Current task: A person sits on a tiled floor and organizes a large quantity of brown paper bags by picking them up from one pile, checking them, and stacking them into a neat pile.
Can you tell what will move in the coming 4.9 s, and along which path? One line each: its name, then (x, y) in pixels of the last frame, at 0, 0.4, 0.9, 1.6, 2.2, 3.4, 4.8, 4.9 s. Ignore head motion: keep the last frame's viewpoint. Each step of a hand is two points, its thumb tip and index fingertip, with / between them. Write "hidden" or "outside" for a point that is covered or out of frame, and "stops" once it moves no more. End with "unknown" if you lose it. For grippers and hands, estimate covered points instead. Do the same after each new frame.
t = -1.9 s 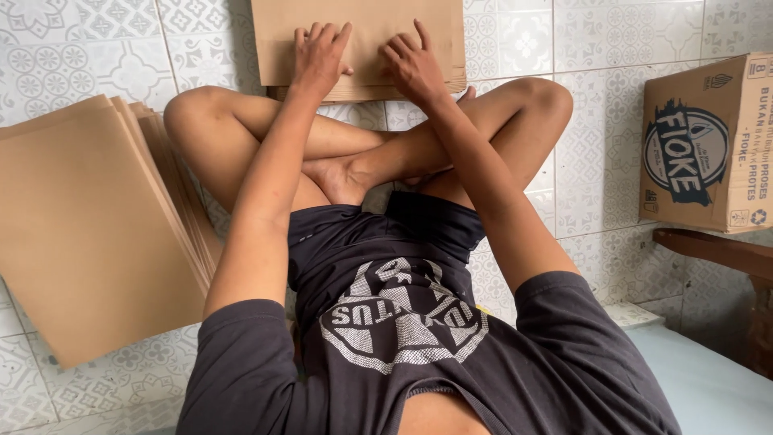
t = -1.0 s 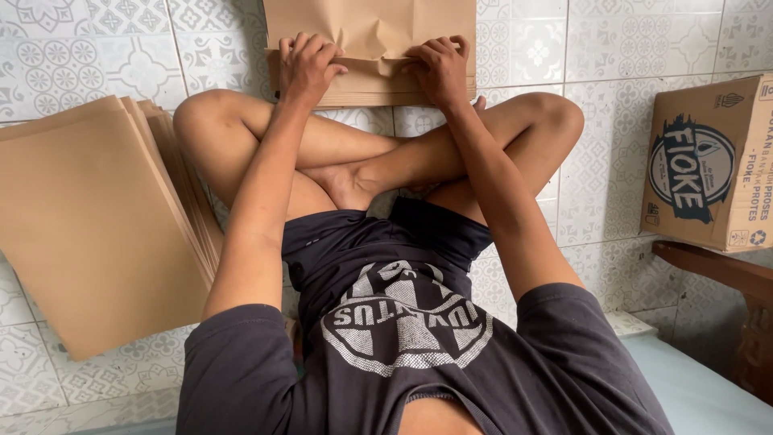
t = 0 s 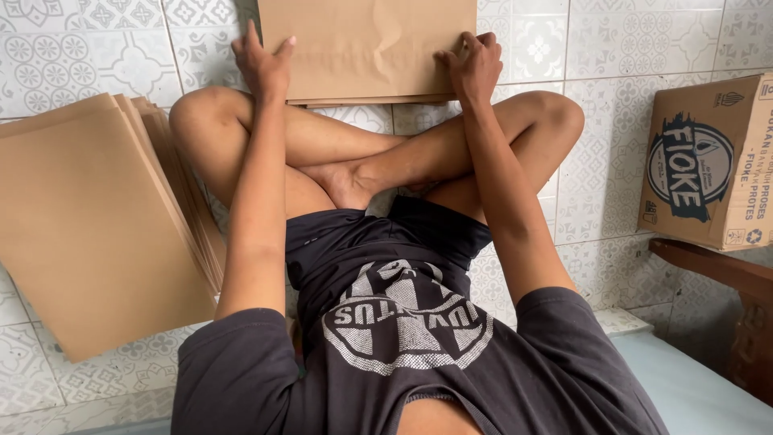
brown paper bag: (367, 43) (367, 46) (366, 44) (370, 5) (366, 20) (367, 8) (372, 15) (374, 15)
left hand: (294, 42)/(257, 22) (289, 53)/(259, 25) (282, 60)/(262, 18) (290, 36)/(285, 1) (297, 40)/(286, 3) (297, 26)/(309, 22) (326, 45)/(323, 26) (360, 53)/(355, 19)
right hand: (438, 54)/(465, 33) (445, 50)/(461, 24) (441, 55)/(468, 3) (452, 29)/(459, 1) (447, 33)/(450, 3) (393, 40)/(397, 23) (429, 30)/(429, 26) (431, 33)/(431, 30)

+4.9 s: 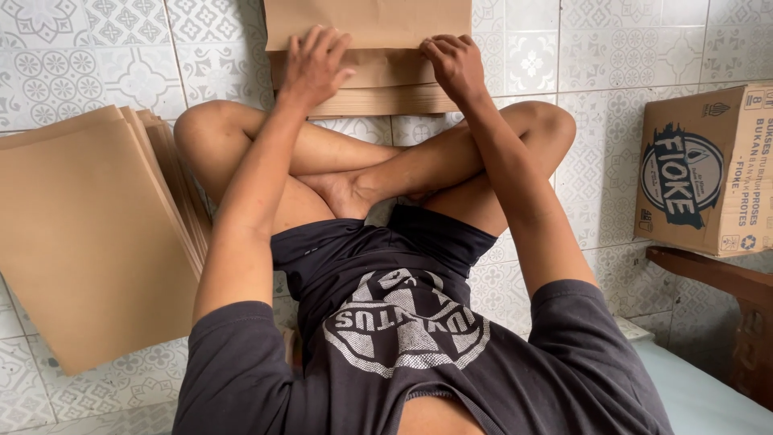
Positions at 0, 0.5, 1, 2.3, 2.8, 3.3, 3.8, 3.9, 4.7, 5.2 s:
left hand: (355, 66)/(350, 35) (374, 50)/(376, 48) (324, 62)/(327, 62) (328, 79)/(348, 65) (332, 78)/(348, 63) (329, 72)/(344, 56) (341, 94)/(345, 63) (340, 90)/(343, 64) (331, 71)/(333, 76) (337, 68)/(339, 68)
right hand: (423, 46)/(423, 44) (426, 57)/(426, 54) (422, 64)/(416, 42) outside outside (396, 75)/(383, 46) (405, 74)/(387, 51) (406, 76)/(388, 55) (399, 87)/(386, 71) (384, 78)/(375, 62)

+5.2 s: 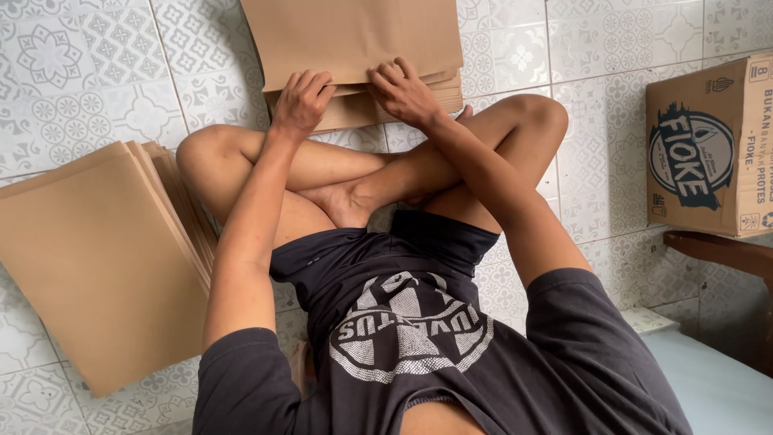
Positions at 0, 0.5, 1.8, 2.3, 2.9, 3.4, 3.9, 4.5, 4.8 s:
brown paper bag: (356, 39) (352, 19) (364, 43) (363, 43) (359, 47) (348, 48) (348, 51) (350, 47) (349, 36)
left hand: (328, 88)/(330, 89) (318, 82)/(322, 82) (303, 81)/(282, 61) (310, 74)/(320, 68) (319, 76)/(321, 83) (271, 61)/(237, 38) (268, 79)/(249, 54) (268, 79)/(257, 52) (247, 51)/(234, 19)
right hand: (376, 92)/(365, 78) (371, 85)/(360, 69) (377, 69)/(374, 61) (373, 77)/(366, 65) (364, 82)/(356, 70) (435, 34)/(458, 20) (432, 49)/(457, 26) (443, 43)/(456, 52) (446, 18)/(461, 11)

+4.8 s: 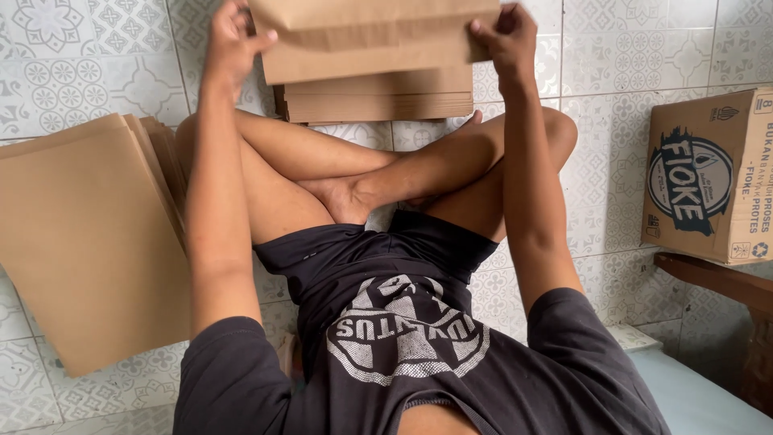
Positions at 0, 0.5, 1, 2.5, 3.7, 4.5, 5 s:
brown paper bag: (374, 31) outside (368, 23) (363, 20) (363, 21) (369, 4) (368, 14)
left hand: (270, 37)/(261, 3) outside outside (277, 49)/(260, 26) (272, 51)/(265, 44) (288, 49)/(283, 4) (283, 46)/outside
right hand: (472, 23)/(488, 18) outside outside (438, 40)/(451, 16) (438, 43)/(447, 26) (443, 39)/outside (452, 20)/outside

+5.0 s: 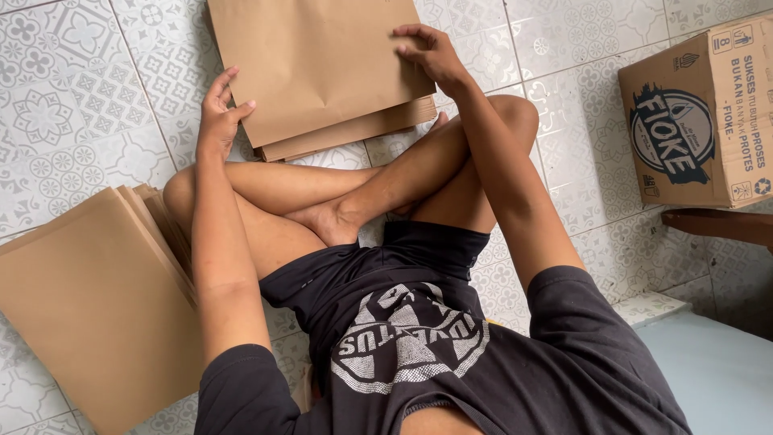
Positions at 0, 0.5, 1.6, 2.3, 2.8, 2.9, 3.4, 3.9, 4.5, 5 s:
brown paper bag: (321, 63) (321, 79) (320, 73) (321, 69) (328, 64) (325, 66) stops
left hand: (251, 107)/(237, 69) (243, 95)/(230, 68) (244, 105)/(221, 73) (258, 102)/(249, 83) (274, 99)/(258, 88) (285, 100)/(270, 75) (285, 100)/(283, 91) (309, 111)/(299, 91) (302, 98)/(296, 101) (293, 97)/(299, 102)
right hand: (399, 51)/(394, 34) (400, 48)/(407, 25) (407, 59)/(410, 20) (397, 70)/(396, 50) (391, 71)/(402, 59) (383, 79)/(400, 62) (367, 89)/(365, 62) (358, 98)/(351, 73) (327, 101)/(326, 89) (328, 100)/(326, 92)

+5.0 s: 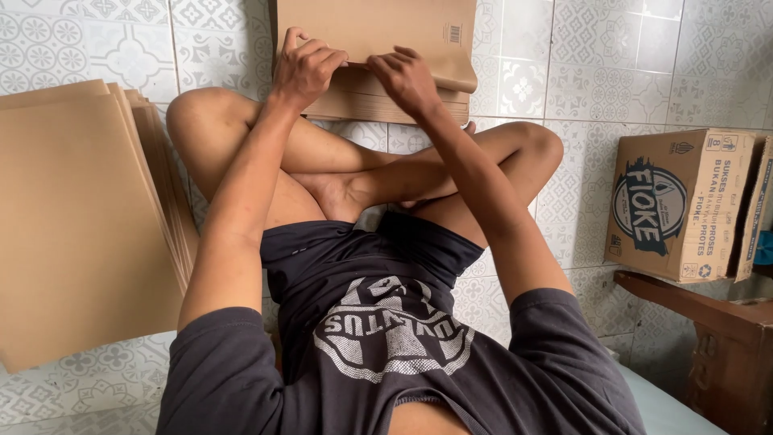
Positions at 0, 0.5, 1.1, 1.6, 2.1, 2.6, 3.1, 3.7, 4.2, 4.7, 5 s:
brown paper bag: (376, 36) (379, 37) (389, 35) (387, 29) (380, 26) (377, 40) (377, 36) (379, 41) (379, 33) (363, 39) (359, 36)
left hand: (337, 52)/(342, 60) (337, 49)/(334, 58) (303, 36)/(313, 28) (373, 58)/(384, 53) (334, 60)/(339, 48) (349, 76)/(353, 53) (413, 100)/(396, 58) (287, 52)/(283, 38) (294, 57)/(283, 38) (268, 58)/(260, 36) (267, 56)/(256, 37)
right hand: (371, 69)/(372, 60) (465, 69)/(462, 73) (467, 60)/(465, 55) (394, 68)/(407, 55) (432, 75)/(423, 52) (410, 87)/(410, 57) (409, 90)/(405, 62) (400, 100)/(413, 52) (303, 100)/(310, 50) (385, 91)/(396, 50) (426, 79)/(443, 69)

